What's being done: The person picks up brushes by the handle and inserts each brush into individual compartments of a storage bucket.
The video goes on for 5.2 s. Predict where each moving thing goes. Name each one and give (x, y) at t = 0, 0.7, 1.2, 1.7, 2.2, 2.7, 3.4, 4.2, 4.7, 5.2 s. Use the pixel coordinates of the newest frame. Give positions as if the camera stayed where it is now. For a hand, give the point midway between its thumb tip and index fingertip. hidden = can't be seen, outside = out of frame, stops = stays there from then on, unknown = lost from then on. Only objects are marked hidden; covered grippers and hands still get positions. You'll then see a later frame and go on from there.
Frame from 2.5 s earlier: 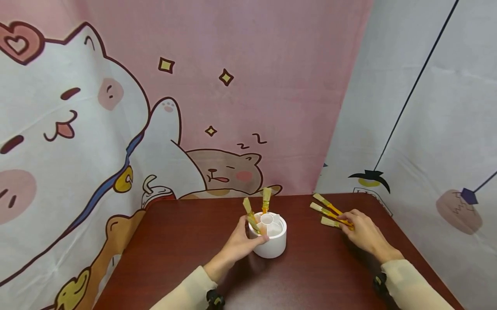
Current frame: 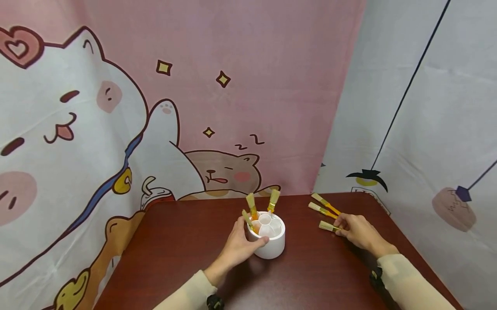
yellow-handled paintbrush: (342, 232) (335, 231) (327, 230) (319, 228) (312, 226) (300, 223) (286, 222) (268, 223) (264, 226) (264, 230)
right hand: (342, 231) (335, 231) (328, 230) (321, 228) (313, 227) (303, 224) (290, 219) (273, 221) (269, 223) (270, 229)

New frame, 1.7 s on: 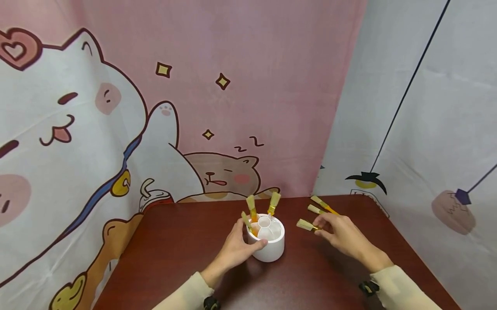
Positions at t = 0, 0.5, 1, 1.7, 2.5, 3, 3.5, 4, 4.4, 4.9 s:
yellow-handled paintbrush: (319, 231) (312, 229) (300, 226) (286, 224) (267, 226) (263, 229) (264, 233) (262, 233) stops
right hand: (321, 231) (313, 230) (303, 227) (290, 222) (273, 224) (269, 226) (269, 232) (270, 233) (270, 237) (269, 239)

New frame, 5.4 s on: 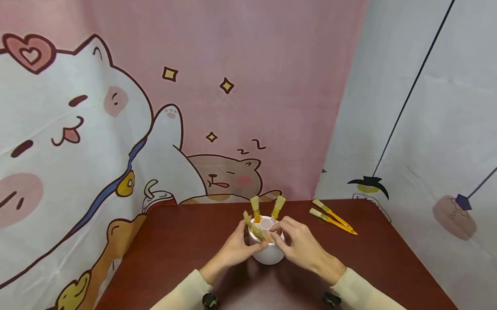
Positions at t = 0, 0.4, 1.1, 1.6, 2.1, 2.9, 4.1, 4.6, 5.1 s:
yellow-handled paintbrush: (331, 220) (331, 220) (331, 220) (331, 220) (317, 212) (320, 218) (311, 211) (313, 210) (307, 214)
right hand: (277, 235) (295, 225) (323, 215) (330, 217) (331, 218) (329, 221) (326, 221) stops

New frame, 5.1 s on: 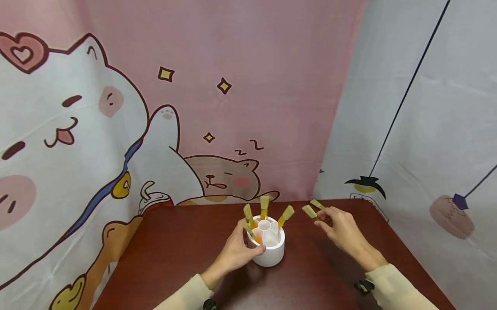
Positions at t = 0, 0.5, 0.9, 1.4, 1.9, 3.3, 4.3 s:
yellow-handled paintbrush: (321, 221) (319, 222) (316, 222) (310, 223) (303, 224) (274, 226) (268, 231)
right hand: (322, 221) (319, 220) (316, 221) (310, 222) (303, 223) (277, 226) (271, 229)

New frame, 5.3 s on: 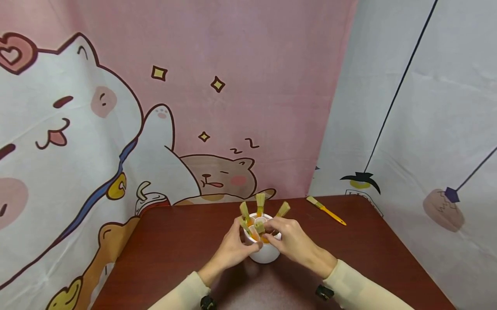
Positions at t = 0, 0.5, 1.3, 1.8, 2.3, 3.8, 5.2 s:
yellow-handled paintbrush: (248, 231) (248, 231) (248, 231) (248, 231) (248, 231) (245, 222) (245, 219)
yellow-handled paintbrush: (263, 234) (263, 236) (263, 237) (262, 237) (262, 237) (252, 237) (249, 235)
right hand: (268, 234) (269, 238) (272, 240) (280, 232) (296, 212) (328, 201) (327, 206)

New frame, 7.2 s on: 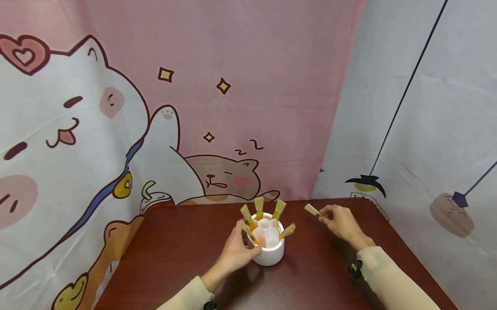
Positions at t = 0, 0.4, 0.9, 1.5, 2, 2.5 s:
yellow-handled paintbrush: (323, 217) (318, 216) (315, 215) (313, 215) (310, 215) (304, 217)
right hand: (325, 218) (320, 217) (318, 216) (316, 216) (313, 215) (307, 218)

